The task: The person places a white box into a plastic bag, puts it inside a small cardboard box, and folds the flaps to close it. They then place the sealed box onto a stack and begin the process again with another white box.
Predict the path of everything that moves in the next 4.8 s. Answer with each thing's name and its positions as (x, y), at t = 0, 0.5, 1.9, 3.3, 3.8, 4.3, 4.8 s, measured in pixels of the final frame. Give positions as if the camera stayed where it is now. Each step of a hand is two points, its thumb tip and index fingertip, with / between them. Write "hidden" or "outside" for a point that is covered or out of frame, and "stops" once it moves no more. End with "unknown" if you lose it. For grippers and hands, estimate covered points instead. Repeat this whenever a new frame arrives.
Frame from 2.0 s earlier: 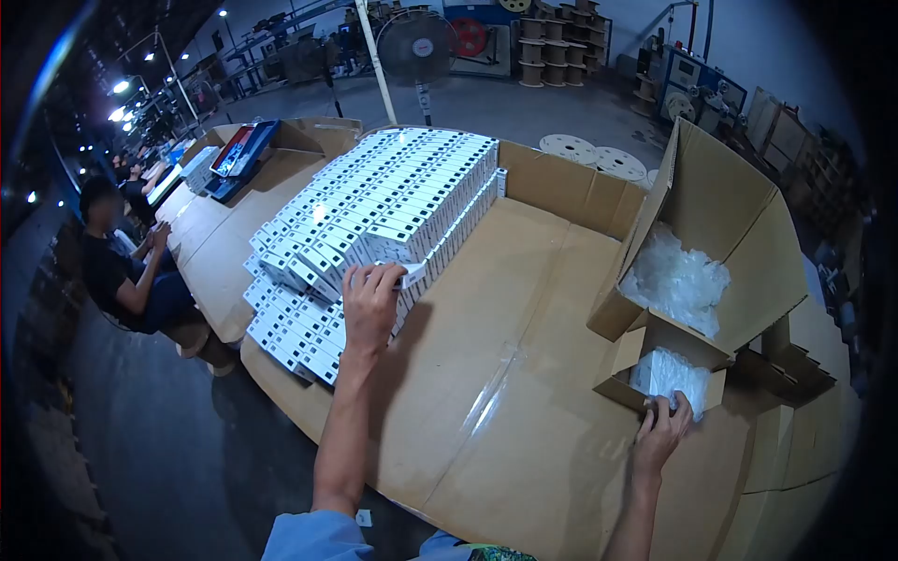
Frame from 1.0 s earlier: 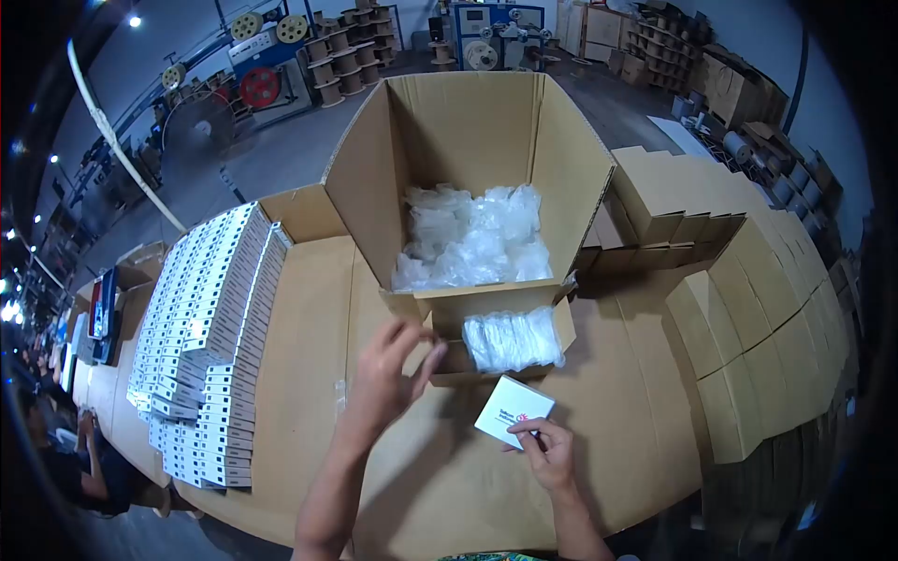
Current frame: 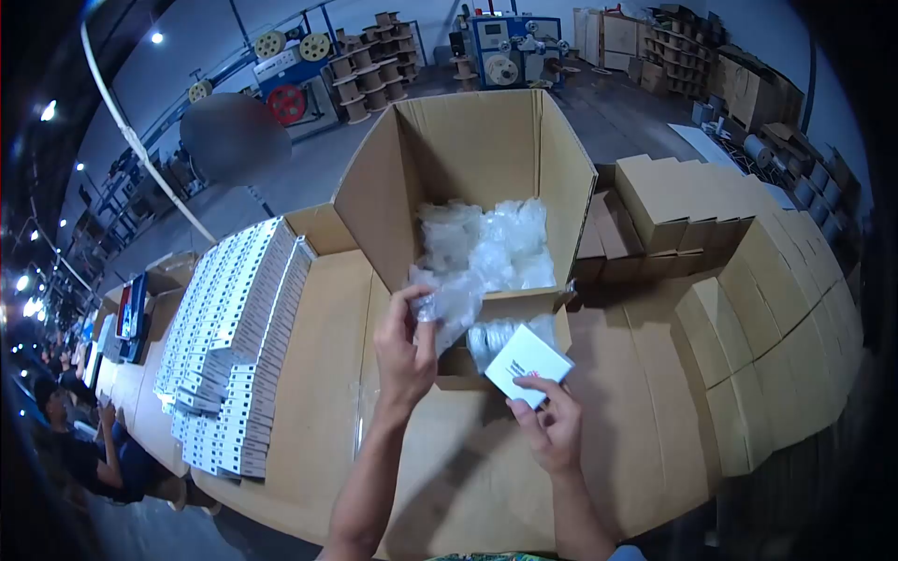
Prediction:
white square box with red logo: (528, 367) (490, 438) (519, 459) (474, 465) (466, 454) (462, 477) (467, 476)
clear plastic bag: (449, 304) (447, 451) (476, 473) (471, 500) (463, 489) (464, 477) (469, 476)
left hand: (426, 313)/(428, 295) (405, 436)/(417, 438) (443, 470)/(444, 469) (468, 490)/(469, 470) (433, 460)/(451, 460) (415, 462)/(441, 441) (452, 475)/(458, 458)
right hand: (513, 404)/(519, 384) (478, 460)/(478, 461) (513, 478)/(510, 486) (494, 458)/(505, 437) (494, 480)/(496, 473) (492, 483)/(498, 466) (491, 477)/(486, 466)

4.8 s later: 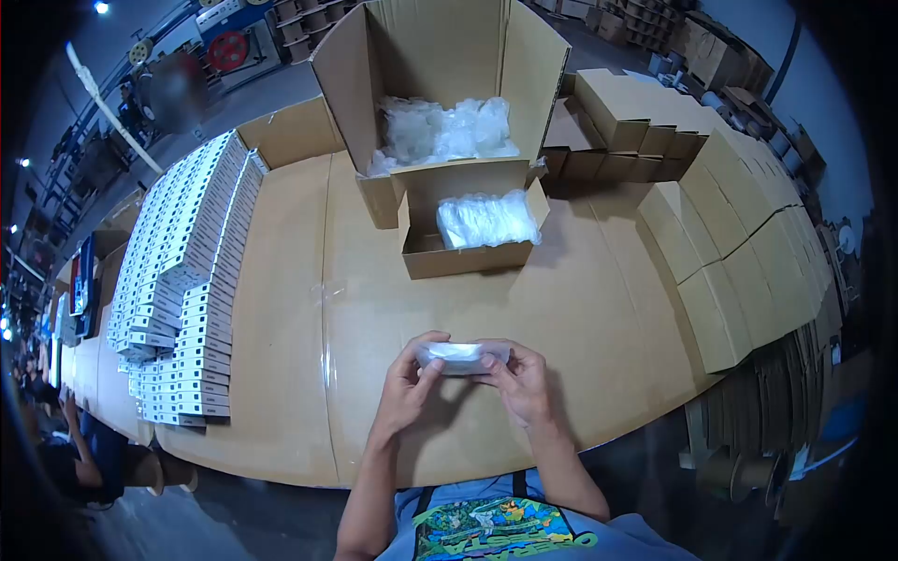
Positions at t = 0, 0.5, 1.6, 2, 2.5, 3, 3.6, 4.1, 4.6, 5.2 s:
white square box with red logo: (457, 359) (454, 351) (441, 357) (454, 212) (434, 216) (443, 221) stops
clear plastic bag: (460, 359) (455, 351) (441, 360) (455, 212) (434, 216) (443, 221) stops
white square box with red logo: hidden hidden hidden hidden hidden hidden (187, 278) (338, 317) (478, 299) (497, 288)
left hand: (441, 359)/(444, 341) (418, 341)/(432, 336) (425, 363)/(423, 340) (313, 339)/(298, 309) (232, 313)/(221, 294) (188, 285)/(165, 262) (185, 296)/(175, 283) (355, 360)/(339, 352) (401, 168)/(397, 158) (414, 99)/(404, 101)
right hand: (485, 357)/(476, 346) (499, 358)/(497, 343) (466, 365)/(454, 338) (465, 238)/(476, 221) (440, 237)/(445, 224) (443, 241)/(451, 236) (426, 269)/(448, 224) (359, 342)/(377, 289) (481, 326)/(471, 317) (506, 313)/(495, 303)

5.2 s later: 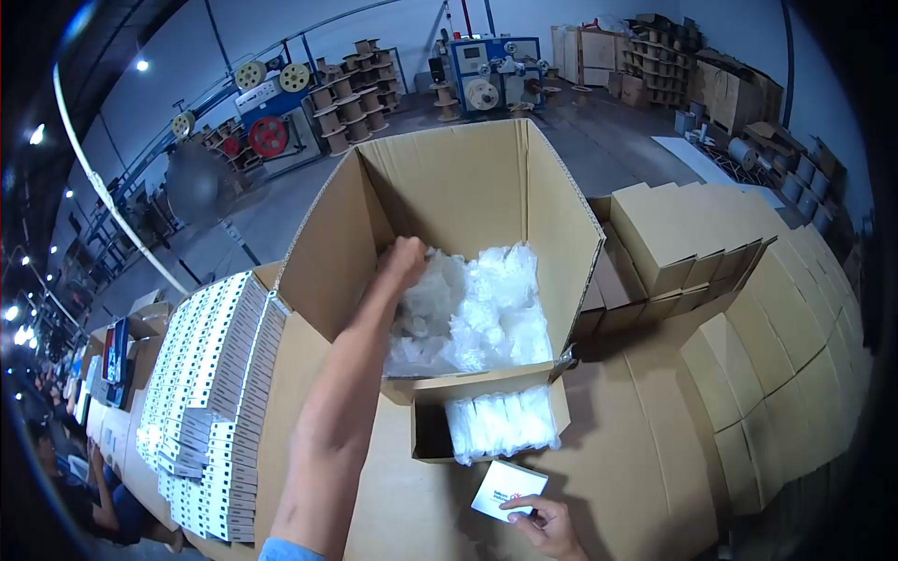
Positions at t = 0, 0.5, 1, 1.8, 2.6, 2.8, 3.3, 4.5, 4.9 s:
white square box with red logo: (508, 491) (510, 499) (522, 504) outside outside outside (488, 556) (503, 546) (504, 554)
clear plastic bag: (432, 269) (421, 219) (460, 505) outside outside outside outside (447, 559) outside
left hand: (429, 256)/(419, 257) (399, 193)/(401, 193) (422, 476)/(429, 468) outside outside outside outside outside/(410, 533) outside/(421, 555)
right hand: (514, 515)/(504, 506) (511, 529)/(505, 517) (489, 535)/(497, 507) outside outside outside outside outside outside

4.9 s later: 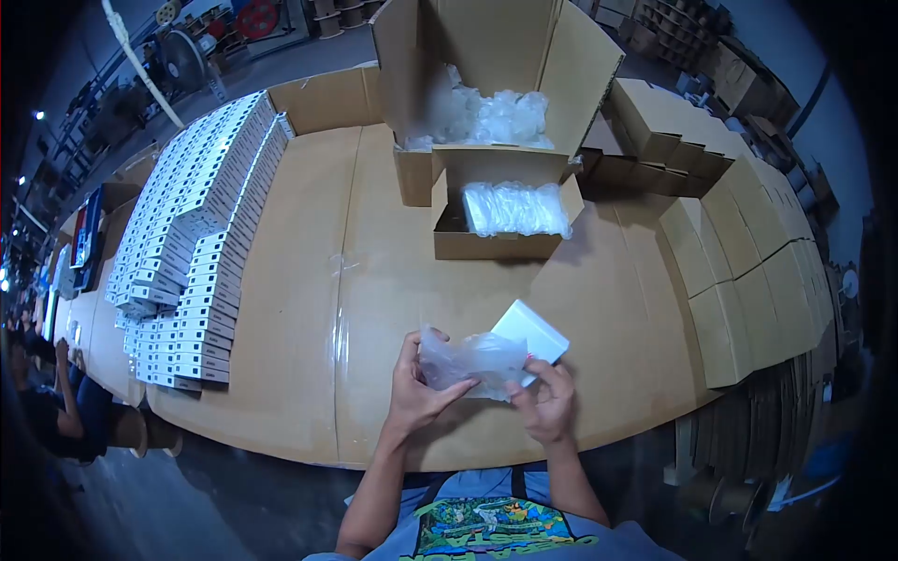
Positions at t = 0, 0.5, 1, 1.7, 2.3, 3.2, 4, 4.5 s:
white square box with red logo: (529, 338) (521, 306) (510, 324) (515, 343) (481, 340) (478, 366) (470, 363) (477, 360)
clear plastic bag: (471, 363) (476, 376) (468, 380) (464, 389) (461, 380) (475, 373) (467, 362) (471, 359)
left hand: (476, 384)/(441, 341) (483, 392)/(453, 351) (470, 393)/(438, 363) (463, 397)/(424, 364) (466, 393)/(440, 347) (429, 353)/(428, 345) (456, 368)/(457, 346) (446, 352)/(454, 346)
right hand: (514, 377)/(515, 369) (523, 342)/(572, 296) (521, 337)/(552, 312) (531, 346)/(553, 313) (496, 334)/(508, 310) (518, 369)/(519, 362) (499, 370)/(495, 355) (499, 380)/(497, 364)

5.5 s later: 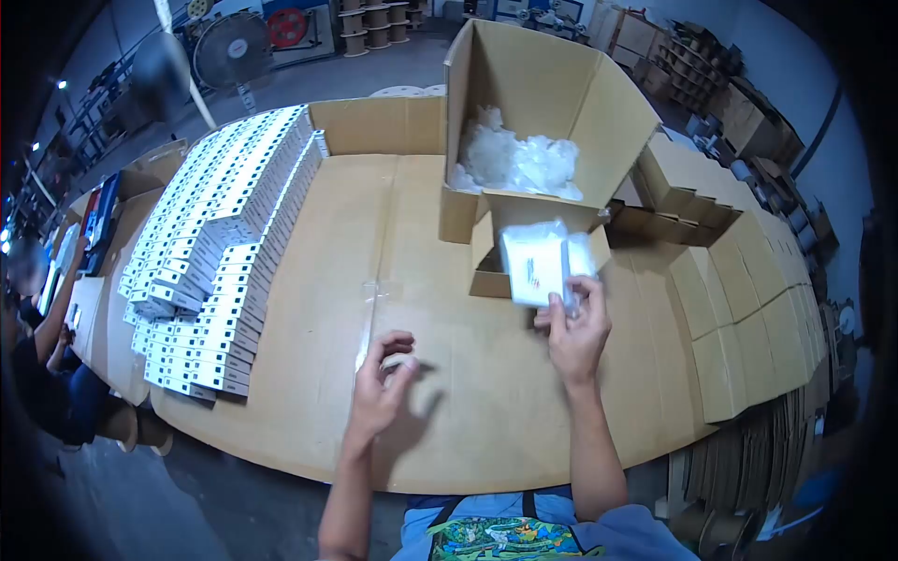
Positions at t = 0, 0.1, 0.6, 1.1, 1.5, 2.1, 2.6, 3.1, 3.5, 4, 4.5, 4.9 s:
white square box with red logo: (536, 265) (532, 243) (506, 242) (505, 249) stops
clear plastic bag: (536, 264) (532, 242) (506, 242) (505, 249) stops
white square box with red logo: hidden hidden hidden (219, 223) (245, 235) (514, 337) (569, 330) (570, 323) (578, 325) (576, 124) (569, 126) (586, 133)
clear plastic bag: hidden hidden hidden hidden hidden hidden hidden (530, 153) (534, 144) (538, 143) (553, 134) (553, 152)
left hand: (412, 364)/(407, 337) (373, 340)/(366, 316) (250, 259)/(238, 237) (223, 235)/(221, 211) (238, 250)/(234, 231) (493, 366)/(482, 329) (533, 146)/(525, 140) (525, 158)/(513, 153) (524, 136)/(518, 136) (510, 135)/(526, 137) (519, 114)/(520, 105) (540, 144)/(527, 156)
right hand: (550, 299)/(563, 282) (540, 275)/(553, 258) (504, 265)/(515, 255) (502, 279)/(513, 262) (498, 295)/(521, 255) (516, 354)/(516, 331) (568, 357)/(562, 349) (574, 349)/(566, 334) (580, 350)/(574, 339) (548, 150)/(558, 146) (559, 135)/(558, 147) (580, 152)/(570, 156)

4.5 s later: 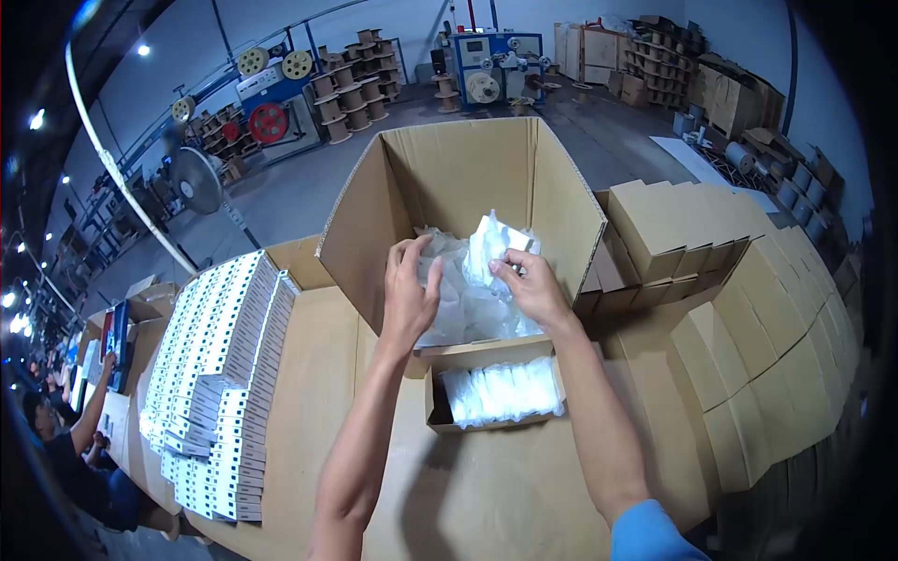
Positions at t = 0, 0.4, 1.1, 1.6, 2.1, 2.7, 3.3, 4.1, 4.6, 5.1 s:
white square box with red logo: (501, 245) (498, 282) (462, 507) (473, 507) (495, 511) (510, 509) (504, 518) (522, 517) (520, 516) (485, 526)
clear plastic bag: (483, 262) (457, 323) (433, 544) (450, 542) (449, 532) (461, 542) (475, 548) (468, 530) (477, 549) (476, 545)
left hand: (433, 258)/(434, 244) (437, 321)/(427, 336) (417, 542)/(408, 523) (414, 521)/(413, 515) (434, 527)/(433, 526) (427, 528)/(435, 529) (458, 536)/(451, 526) (451, 550)/(433, 508) (476, 556)/(461, 531) (473, 554)/(456, 524)
right hand: (489, 263)/(493, 275) (486, 320)/(487, 311) (464, 528)/(464, 526) (473, 527)/(469, 532) (488, 538)/(484, 519) (497, 533)/(497, 533) (478, 549)/(492, 540) (492, 546)/(499, 539) (519, 535)/(558, 500) (492, 537)/(520, 513)

